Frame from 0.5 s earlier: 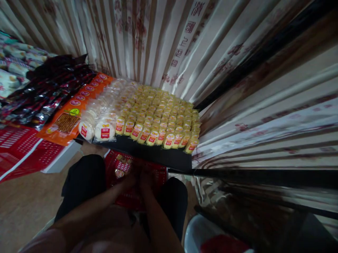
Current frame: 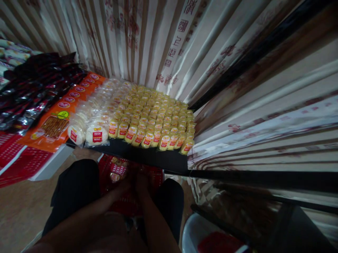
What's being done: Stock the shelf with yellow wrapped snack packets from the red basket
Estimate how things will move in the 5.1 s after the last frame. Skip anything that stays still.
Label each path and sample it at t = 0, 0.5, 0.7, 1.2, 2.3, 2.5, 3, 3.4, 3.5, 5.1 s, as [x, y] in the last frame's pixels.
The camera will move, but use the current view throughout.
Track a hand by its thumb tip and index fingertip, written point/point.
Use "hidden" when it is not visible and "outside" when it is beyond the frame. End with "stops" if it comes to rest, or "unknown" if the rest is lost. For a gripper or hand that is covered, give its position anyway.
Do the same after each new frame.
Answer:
yellow wrapped snack packet: hidden [139, 172] [140, 175] [148, 177] [173, 159] [176, 156] [178, 148] stops
left hand: [137, 183]/[139, 177] [135, 183]/[137, 174] [138, 188]/[140, 179] [144, 187]/[144, 185] [168, 171]/[170, 168] [169, 165]/[173, 162] [170, 160]/[177, 154] [173, 160]/[178, 155] [174, 160]/[178, 155] unknown
right hand: [136, 175]/[136, 172] [143, 174]/[141, 174] [145, 174]/[145, 174] [156, 178]/[159, 179] [180, 165]/[184, 156] [184, 160]/[186, 152] [184, 156]/[189, 147] [184, 159]/[187, 149] [184, 159]/[186, 150] unknown

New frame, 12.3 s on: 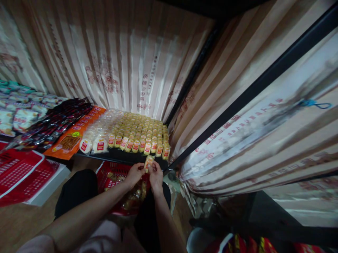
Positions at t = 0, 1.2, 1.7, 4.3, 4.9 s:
yellow wrapped snack packet: [149, 164] [154, 151] stops
yellow wrapped snack packet: hidden hidden hidden [124, 181] [135, 169]
left hand: [147, 169]/[147, 166] [151, 155]/[153, 154] [146, 157]/[148, 151] [121, 176]/[123, 172] [135, 167]/[133, 161]
right hand: [148, 165]/[150, 161] [156, 160]/[153, 154] [155, 162]/[153, 154] [129, 185]/[126, 178] [135, 176]/[136, 169]

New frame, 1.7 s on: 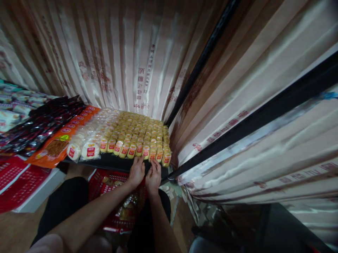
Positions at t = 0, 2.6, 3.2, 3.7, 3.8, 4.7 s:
yellow wrapped snack packet: hidden [117, 189] [130, 177] [147, 165] [151, 163] [159, 157]
left hand: [142, 164]/[145, 157] [114, 185]/[116, 180] [128, 177]/[127, 169] [145, 166]/[148, 158] [150, 164]/[153, 156] [158, 159]/[161, 151]
right hand: [152, 169]/[150, 160] [122, 195]/[120, 187] [129, 187]/[130, 178] [145, 178]/[151, 168] [148, 178]/[154, 167] [154, 173]/[158, 164]

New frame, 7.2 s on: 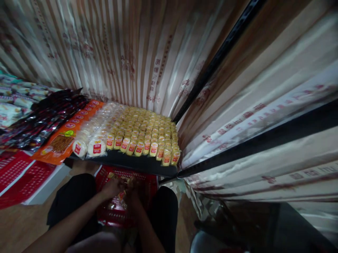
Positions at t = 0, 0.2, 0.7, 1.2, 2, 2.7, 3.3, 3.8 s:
yellow wrapped snack packet: [124, 186] [127, 189] [146, 172] [153, 157] [152, 155] [153, 157] [155, 155] [153, 154]
left hand: [122, 188]/[124, 187] [125, 185]/[128, 183] [144, 171]/[148, 163] [152, 153]/[156, 149] [150, 159]/[150, 149] [151, 157]/[158, 149] [153, 152]/[156, 143] [151, 160]/[154, 158]
right hand: [124, 195]/[121, 195] [129, 192]/[127, 189] [148, 177]/[147, 170] [154, 169]/[155, 159] [154, 167]/[153, 159] [153, 165]/[155, 157] stops

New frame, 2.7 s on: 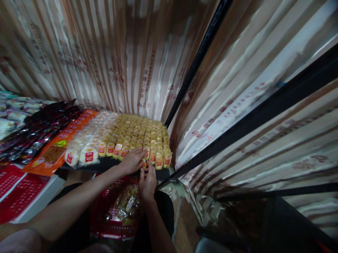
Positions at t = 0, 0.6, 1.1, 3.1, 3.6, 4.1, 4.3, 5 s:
yellow wrapped snack packet: [145, 161] [146, 158] [145, 158] [138, 172] [138, 172] [138, 172] [138, 172] [143, 174]
yellow wrapped snack packet: hidden hidden hidden hidden [116, 192] [118, 191] [120, 188] [132, 162]
left hand: [141, 161]/[148, 152] [143, 155]/[147, 147] [142, 164]/[145, 161] unknown

